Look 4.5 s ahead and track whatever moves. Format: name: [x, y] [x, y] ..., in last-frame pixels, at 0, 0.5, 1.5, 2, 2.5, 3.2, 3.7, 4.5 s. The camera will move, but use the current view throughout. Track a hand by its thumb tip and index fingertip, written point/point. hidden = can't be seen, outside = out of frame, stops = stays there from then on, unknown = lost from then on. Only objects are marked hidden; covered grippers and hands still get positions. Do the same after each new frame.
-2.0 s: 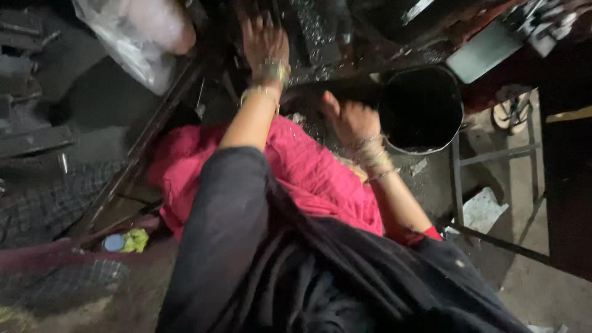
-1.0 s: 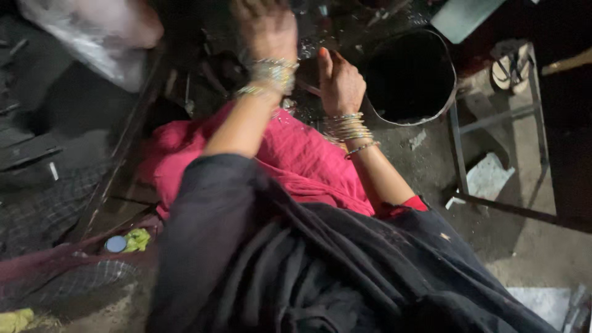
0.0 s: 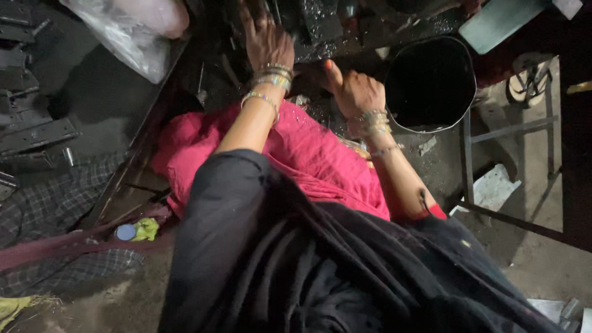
bent metal lever handle: [320, 80] [324, 92] [339, 78] [342, 77] [337, 75] [325, 71] [318, 79] [326, 95]
dark steel hinge: hidden hidden hidden hidden hidden [88, 104] [276, 37] [281, 29]
left hand: [288, 41]/[274, 28] [283, 29]/[274, 12] [259, 13]/[256, 9] [62, 125]/[12, 148] [119, 89]/[104, 86] [88, 116]/[72, 115] [260, 61]/[255, 62] [288, 46]/[285, 29]
right hand: [333, 87]/[348, 90] [332, 91]/[349, 101] [333, 78]/[353, 77] [344, 52]/[365, 69] [341, 52]/[362, 65] [330, 62]/[352, 68] [324, 72]/[345, 79] [335, 89]/[351, 104]

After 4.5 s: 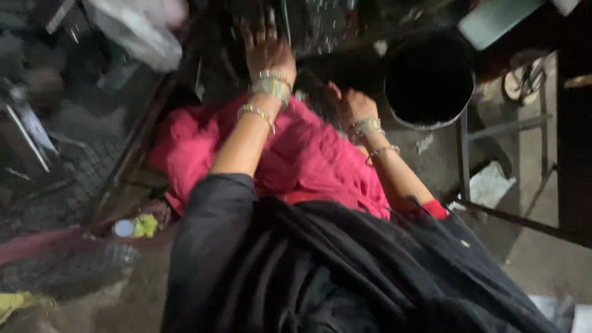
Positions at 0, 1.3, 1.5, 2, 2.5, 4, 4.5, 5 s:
bent metal lever handle: [324, 90] [322, 90] [320, 78] [315, 74] [320, 78] [328, 79] [317, 83] [321, 81]
dark steel hinge: [279, 23] [279, 6] outside outside hidden [271, 6] [276, 15] [274, 6]
left hand: [286, 40]/[283, 23] [281, 13]/outside [283, 14]/[275, 6] [271, 13]/outside outside [280, 35]/[272, 21] [284, 44]/[277, 26] [281, 43]/[276, 34]
right hand: [333, 84]/[348, 99] [326, 91]/[344, 107] [326, 86]/[341, 97] [327, 81]/[344, 100] [333, 89]/[337, 86] [339, 42]/[346, 65] [324, 79]/[342, 97] [334, 88]/[338, 84]

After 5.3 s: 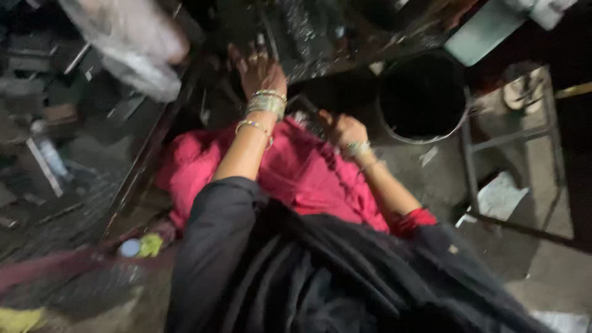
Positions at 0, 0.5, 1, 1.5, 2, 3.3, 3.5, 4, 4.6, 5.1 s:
bent metal lever handle: [316, 111] [315, 112] [317, 113] [322, 101] [317, 96] [319, 116] [314, 98] [315, 99] [319, 119] [326, 104]
dark steel hinge: hidden hidden hidden hidden [112, 79] [270, 50] [271, 44] [272, 36] [276, 54] [280, 69]
left hand: [279, 58]/[271, 41] [273, 30]/[269, 18] [259, 21]/[255, 9] [128, 88]/[99, 84] [108, 94]/[108, 103] [278, 72]/[274, 69] [279, 67]/[273, 58] [279, 56]/[273, 45] [266, 27]/[262, 18] [290, 81]/[286, 64]
right hand: [319, 115]/[333, 121] [324, 117]/[335, 121] [328, 123]/[336, 122] [327, 83]/[343, 92] [323, 89]/[336, 95] [326, 119]/[342, 126] [326, 97]/[344, 109] [326, 108]/[341, 111] [329, 121]/[344, 128] [345, 71]/[345, 73]

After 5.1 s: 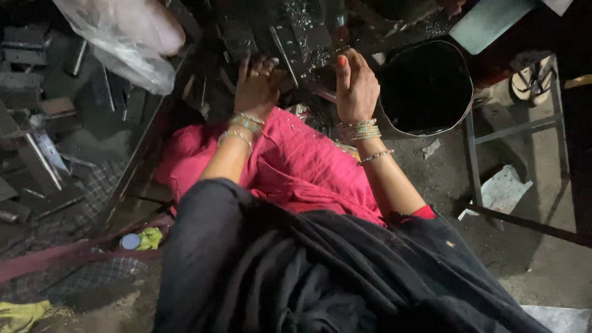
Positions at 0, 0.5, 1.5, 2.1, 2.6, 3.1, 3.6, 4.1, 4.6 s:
bent metal lever handle: [324, 93] [320, 89] [317, 103] [315, 95] [312, 89] [311, 90] [322, 103] [319, 92] [313, 94]
dark steel hinge: [277, 57] [268, 39] [266, 38] [267, 29] [268, 24] hidden hidden hidden hidden
dark steel hinge: hidden hidden hidden hidden hidden hidden hidden [105, 87] [100, 119]
left hand: [287, 69]/[283, 52] [279, 47]/[275, 36] [279, 60]/[273, 48] [278, 51]/[272, 38] [273, 42]/[267, 23] [254, 11]/[255, 11] [225, 76]/[216, 67] [117, 86]/[113, 89] [112, 119]/[98, 109]
right hand: [343, 57]/[343, 60] [333, 58]/[337, 74] [323, 104]/[339, 116] [322, 92]/[341, 109] [325, 97]/[334, 85] [320, 95]/[339, 100] [330, 105]/[343, 116] [327, 98]/[343, 110] [322, 99]/[336, 112]

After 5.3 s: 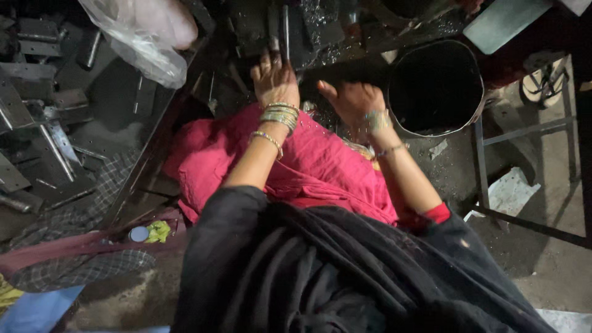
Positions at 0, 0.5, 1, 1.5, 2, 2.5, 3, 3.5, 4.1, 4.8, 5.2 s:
bent metal lever handle: [319, 88] [313, 77] [330, 102] [325, 96] [324, 89] [322, 88] [326, 85] [329, 87] [327, 94] [318, 87] [313, 100]
dark steel hinge: [280, 35] [283, 47] [282, 40] [275, 27] [274, 17] [274, 11] outside outside hidden hidden hidden
left hand: [300, 71]/[293, 58] [295, 75]/[291, 66] [291, 60]/[286, 52] [287, 55]/[281, 48] [283, 46]/[279, 38] [288, 33]/[282, 27] [285, 26]/[278, 17] [280, 22]/[272, 2] [274, 5]/outside [269, 10]/[265, 12] [250, 30]/[240, 31]
right hand: [324, 91]/[340, 88] [313, 64]/[344, 87] [335, 110]/[333, 96] [334, 99]/[352, 115] [332, 96]/[342, 95] [333, 85]/[351, 100] [336, 90]/[351, 98] [335, 83]/[355, 99] [331, 102]/[347, 117] [328, 89]/[346, 101] [327, 114]/[331, 121]

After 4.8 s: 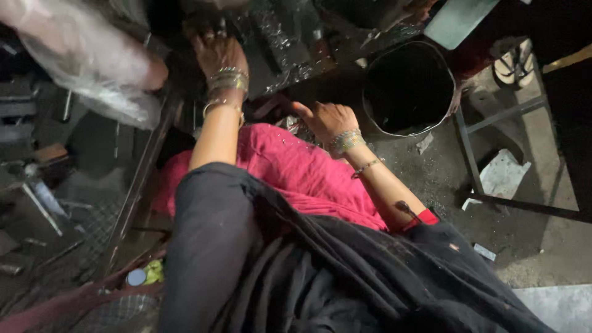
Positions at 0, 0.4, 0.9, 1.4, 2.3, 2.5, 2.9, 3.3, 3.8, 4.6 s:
bent metal lever handle: [290, 107] [288, 120] [282, 118] [288, 118] [298, 117] [284, 99] [286, 85] [297, 88] [289, 90] [271, 95]
dark steel hinge: hidden hidden [210, 35] [214, 31] [223, 23] [215, 23] [246, 60] [253, 41] [241, 55] [230, 69]
left hand: [233, 42]/[230, 43] [219, 62]/[210, 64] [209, 56]/[205, 45] [219, 54]/[214, 43] [230, 40]/[226, 38] [231, 54]/[228, 45] [261, 77]/[255, 57] [267, 59]/[263, 56] [262, 88]/[246, 75] [250, 90]/[228, 68]
right hand: [300, 108]/[320, 116] [304, 131]/[309, 137] [294, 129]/[301, 137] [293, 119]/[297, 125] [311, 130]/[322, 126] [291, 102]/[307, 96] [284, 59]/[303, 66] [303, 49]/[312, 62] [291, 64]/[303, 75] [270, 77]/[280, 85]

